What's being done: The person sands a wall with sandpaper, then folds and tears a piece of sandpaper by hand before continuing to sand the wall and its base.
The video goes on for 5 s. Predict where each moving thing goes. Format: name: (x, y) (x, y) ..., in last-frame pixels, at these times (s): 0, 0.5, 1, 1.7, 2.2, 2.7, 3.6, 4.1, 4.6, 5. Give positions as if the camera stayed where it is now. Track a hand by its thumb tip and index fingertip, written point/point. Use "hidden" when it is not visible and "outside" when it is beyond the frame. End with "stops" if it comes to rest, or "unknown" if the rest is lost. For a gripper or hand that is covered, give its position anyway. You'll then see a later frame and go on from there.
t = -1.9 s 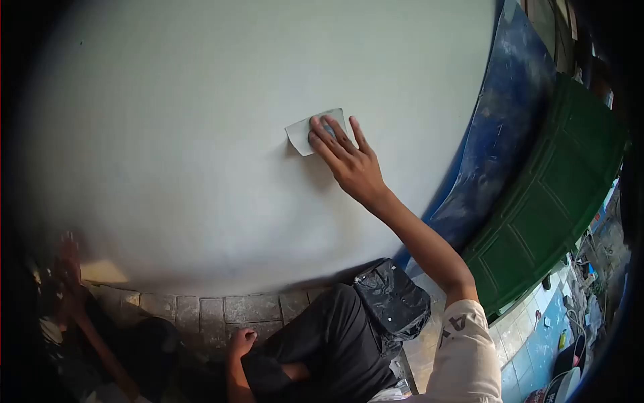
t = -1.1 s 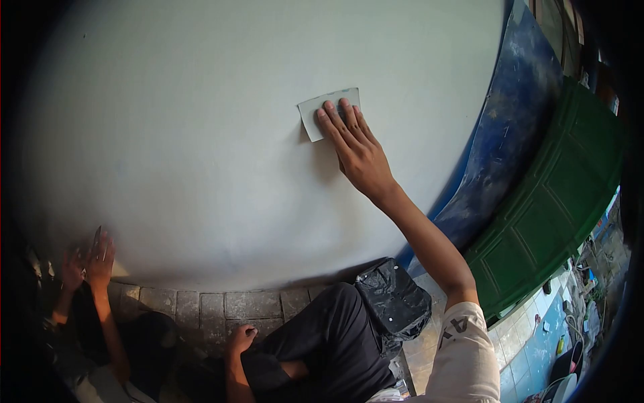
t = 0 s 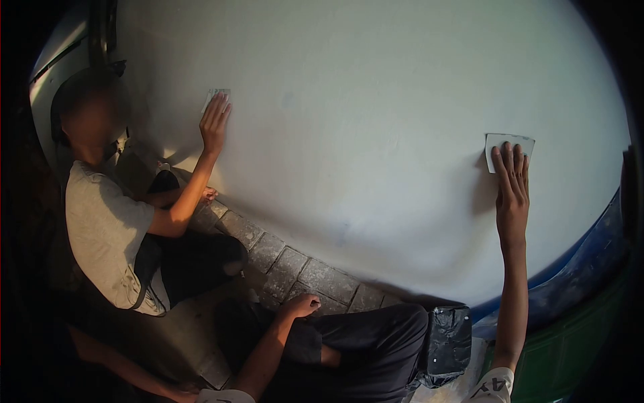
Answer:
white-backed reddish sandpaper: (509, 153) (506, 157) (506, 158) (506, 158) (507, 159) (506, 158) (508, 163) (512, 160) (492, 164) (487, 157)
right hand: (508, 175)/(496, 148) (504, 179)/(494, 152) (504, 177)/(495, 152) (502, 178)/(495, 152) (503, 180)/(495, 154) (503, 181)/(495, 153) (505, 184)/(497, 157) (512, 183)/(503, 156) (492, 186)/(483, 160) (479, 178)/(470, 153)

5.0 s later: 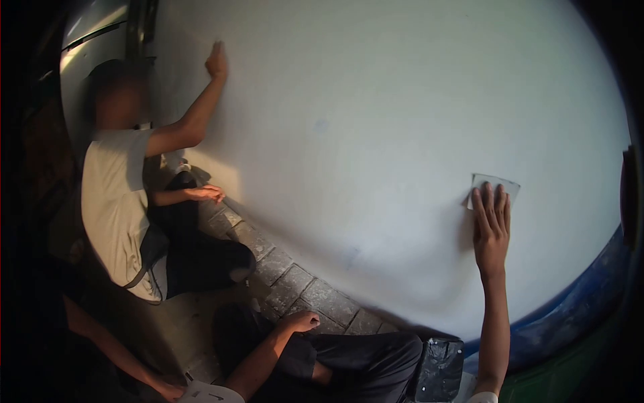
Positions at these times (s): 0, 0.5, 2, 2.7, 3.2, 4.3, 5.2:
white-backed reddish sandpaper: (493, 193) (487, 193) (498, 237) (496, 228) (468, 221) (480, 214) (460, 206)
right hand: (484, 212)/(479, 189) (484, 215)/(479, 191) (492, 250)/(493, 229) (483, 240)/(489, 216) (462, 236)/(461, 211) (474, 229)/(475, 205) (458, 226)/(449, 204)

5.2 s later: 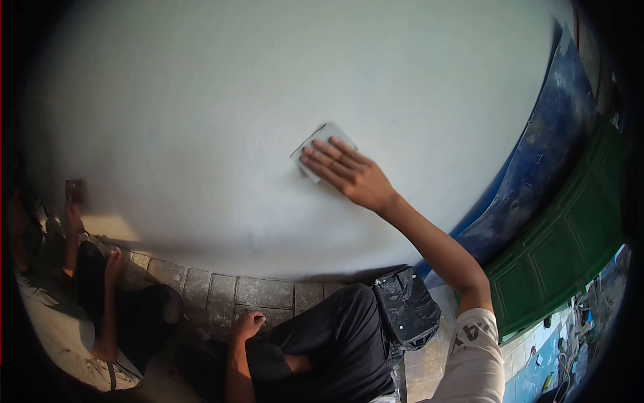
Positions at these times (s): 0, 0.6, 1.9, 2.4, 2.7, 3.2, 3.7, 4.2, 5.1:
white-backed reddish sandpaper: (323, 151) (334, 142) (315, 130) (321, 138) (314, 164) (335, 138) (332, 156) (293, 255) (262, 302)
left hand: (263, 318)/(260, 317) (264, 318)/(262, 317) (264, 318)/(263, 318) (264, 319)/(262, 317) (264, 319)/(263, 318) (264, 319)/(262, 319) (265, 318)/(263, 317) (264, 317)/(263, 318) (256, 304)/(254, 303)
right hand: (331, 173)/(307, 155) (343, 161)/(318, 149) (327, 153)/(299, 137) (333, 159)/(305, 143) (327, 179)/(303, 167) (341, 163)/(321, 141) (329, 185)/(317, 163) (311, 245)/(296, 246) (278, 292)/(279, 289)

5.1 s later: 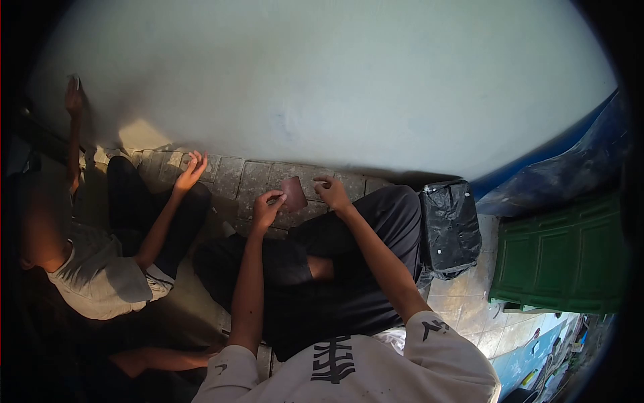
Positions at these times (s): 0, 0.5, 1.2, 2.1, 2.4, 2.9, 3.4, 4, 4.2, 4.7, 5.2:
white-backed reddish sandpaper: (293, 193) (298, 194) (309, 176) (307, 188) (308, 173) (316, 173) (305, 185) (296, 190) (300, 187) (304, 174) (291, 193)
left hand: (285, 196)/(284, 195) (288, 197)/(287, 196) (272, 187)/(272, 186) (278, 197)/(278, 193) (280, 198)/(280, 192) (281, 200)/(281, 195) (284, 195)/(284, 189) (283, 194)/(282, 190) (284, 195)/(283, 192) (278, 192)/(279, 190) (280, 193)/(278, 187)
right hand: (312, 184)/(315, 179) (303, 192)/(315, 171) (309, 180)/(313, 177) (314, 190)/(314, 185) (316, 183)/(318, 178) (318, 181)/(322, 176) (308, 193)/(311, 188) (302, 199)/(302, 197) (306, 191)/(306, 188) (310, 183)/(312, 180) (298, 203)/(296, 196)

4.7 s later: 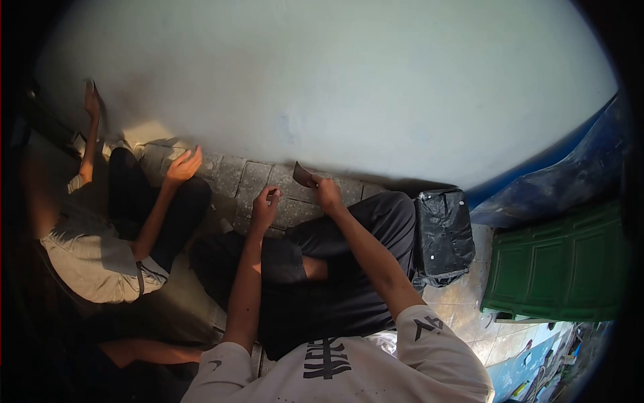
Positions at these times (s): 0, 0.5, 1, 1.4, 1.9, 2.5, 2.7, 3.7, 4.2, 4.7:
white-backed reddish sandpaper: (304, 176) (290, 193) (284, 180) (293, 120) (287, 116) (284, 81) (283, 71) (276, 15) outside outside
right hand: (309, 185)/(311, 183) (297, 203)/(295, 196) (297, 194)/(276, 179) (306, 137)/(283, 128) (299, 131)/(281, 119) (299, 99)/(275, 83) (297, 89)/(271, 76) (289, 40)/(266, 24) (316, 26)/(286, 5) (362, 17)/outside

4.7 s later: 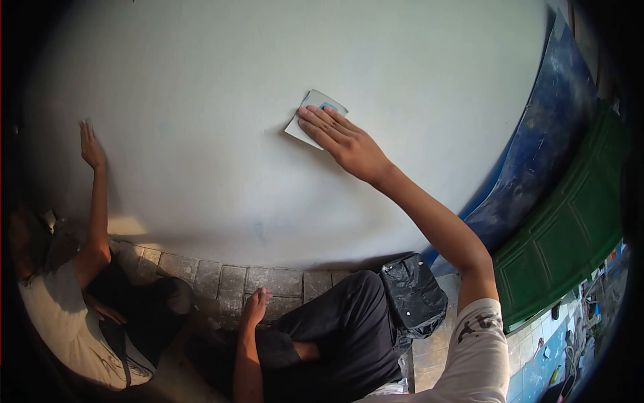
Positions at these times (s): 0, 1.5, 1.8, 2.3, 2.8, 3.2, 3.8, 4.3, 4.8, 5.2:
white-backed reddish sandpaper: (316, 119) (280, 123) (277, 109) (270, 87) (245, 81) (235, 108) (263, 59) (263, 65) (250, 90) (246, 96)
right hand: (322, 144)/(305, 123) (294, 137)/(271, 125) (292, 123)/(268, 109) (283, 104)/(263, 89) (257, 103)/(240, 91) (248, 119)/(227, 111) (272, 79)/(256, 61) (273, 89)/(253, 72) (268, 110)/(244, 94) (256, 121)/(235, 103)

